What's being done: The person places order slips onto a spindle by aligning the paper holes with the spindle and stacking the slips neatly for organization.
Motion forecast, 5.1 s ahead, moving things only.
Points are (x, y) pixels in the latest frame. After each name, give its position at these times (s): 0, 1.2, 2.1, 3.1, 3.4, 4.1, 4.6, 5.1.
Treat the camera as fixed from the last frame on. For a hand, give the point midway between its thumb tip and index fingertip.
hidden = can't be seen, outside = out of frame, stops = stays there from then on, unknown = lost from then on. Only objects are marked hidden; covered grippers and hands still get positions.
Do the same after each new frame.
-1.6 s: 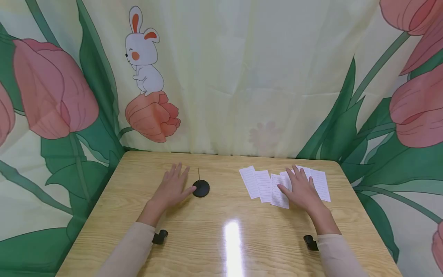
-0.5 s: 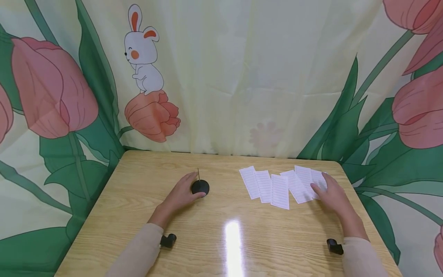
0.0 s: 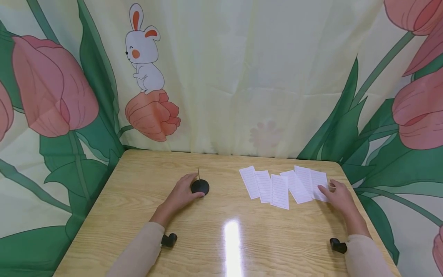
white printed order slip: (319, 185) (320, 186) (321, 185) (325, 177) (321, 172) (308, 163) (298, 159) (282, 159)
right hand: (329, 184) (331, 194) (332, 194) (343, 185) (339, 180) (326, 169) (316, 165) (299, 162)

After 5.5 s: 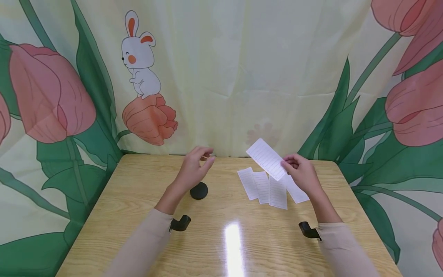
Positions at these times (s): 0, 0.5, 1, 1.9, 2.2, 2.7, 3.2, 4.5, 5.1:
white printed order slip: (267, 159) (254, 159) (246, 161) (229, 163) (222, 164) (216, 166) (214, 169) stops
left hand: (217, 155) (225, 151) (228, 154) (212, 156) (206, 157) (200, 161) (197, 165) stops
right hand: (285, 162) (272, 161) (262, 163) (246, 164) (239, 164) (232, 167) (231, 169) (230, 171) (229, 173)

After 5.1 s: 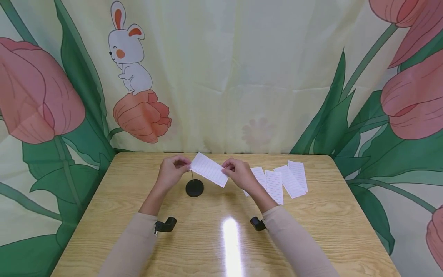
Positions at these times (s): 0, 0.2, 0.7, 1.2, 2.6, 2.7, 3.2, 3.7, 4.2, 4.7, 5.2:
white printed order slip: (209, 169) (209, 170) (208, 176) (208, 183) (209, 191) stops
left hand: (192, 165) (192, 166) (192, 169) (193, 174) (195, 181) (194, 181) (194, 177) (192, 178) (193, 183) stops
right hand: (224, 170) (225, 171) (223, 179) (222, 186) (222, 194) (223, 194) (236, 186) (266, 176) (293, 173) (306, 175) (309, 180)

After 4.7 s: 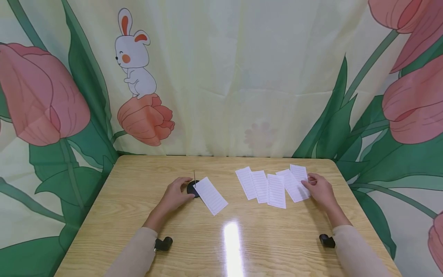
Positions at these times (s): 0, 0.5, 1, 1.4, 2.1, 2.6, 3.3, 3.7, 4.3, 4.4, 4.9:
white printed order slip: (300, 177) (300, 180) (300, 179) (299, 177) (301, 178) (308, 173) (309, 167) (304, 165) (294, 162) (291, 162) (279, 159)
left hand: (195, 187) (196, 188) (196, 188) (196, 188) (196, 188) (197, 188) (197, 188) (195, 185) (189, 171) (189, 170) (194, 160)
right hand: (309, 179) (312, 184) (312, 185) (311, 185) (313, 185) (321, 179) (323, 172) (317, 169) (307, 166) (305, 166) (293, 162)

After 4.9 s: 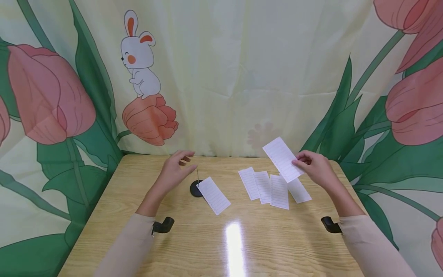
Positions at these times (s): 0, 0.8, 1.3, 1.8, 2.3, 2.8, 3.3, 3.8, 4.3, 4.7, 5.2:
white printed order slip: (283, 159) (255, 161) (242, 166) (235, 168) (227, 167) (220, 169) (216, 172) stops
left hand: (197, 160) (216, 152) (221, 152) (218, 157) (211, 156) (204, 159) (200, 163) stops
right hand: (297, 162) (269, 163) (255, 167) (247, 169) (243, 172) (236, 174) (232, 176) stops

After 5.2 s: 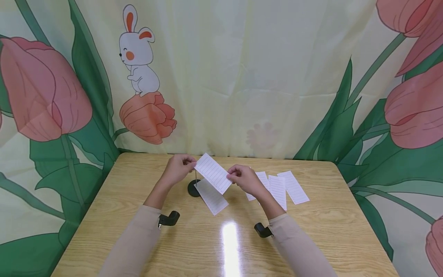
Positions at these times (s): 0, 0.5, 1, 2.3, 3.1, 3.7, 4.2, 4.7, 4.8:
white printed order slip: (214, 174) (213, 173) (213, 175) (212, 190) (212, 192) stops
left hand: (197, 164) (197, 164) (197, 166) (199, 178) (200, 182) (200, 182) (196, 180) (198, 185) (198, 186)
right hand: (229, 177) (229, 178) (228, 179) (226, 197) (226, 199) (227, 201) (239, 195) (261, 188) (265, 188)

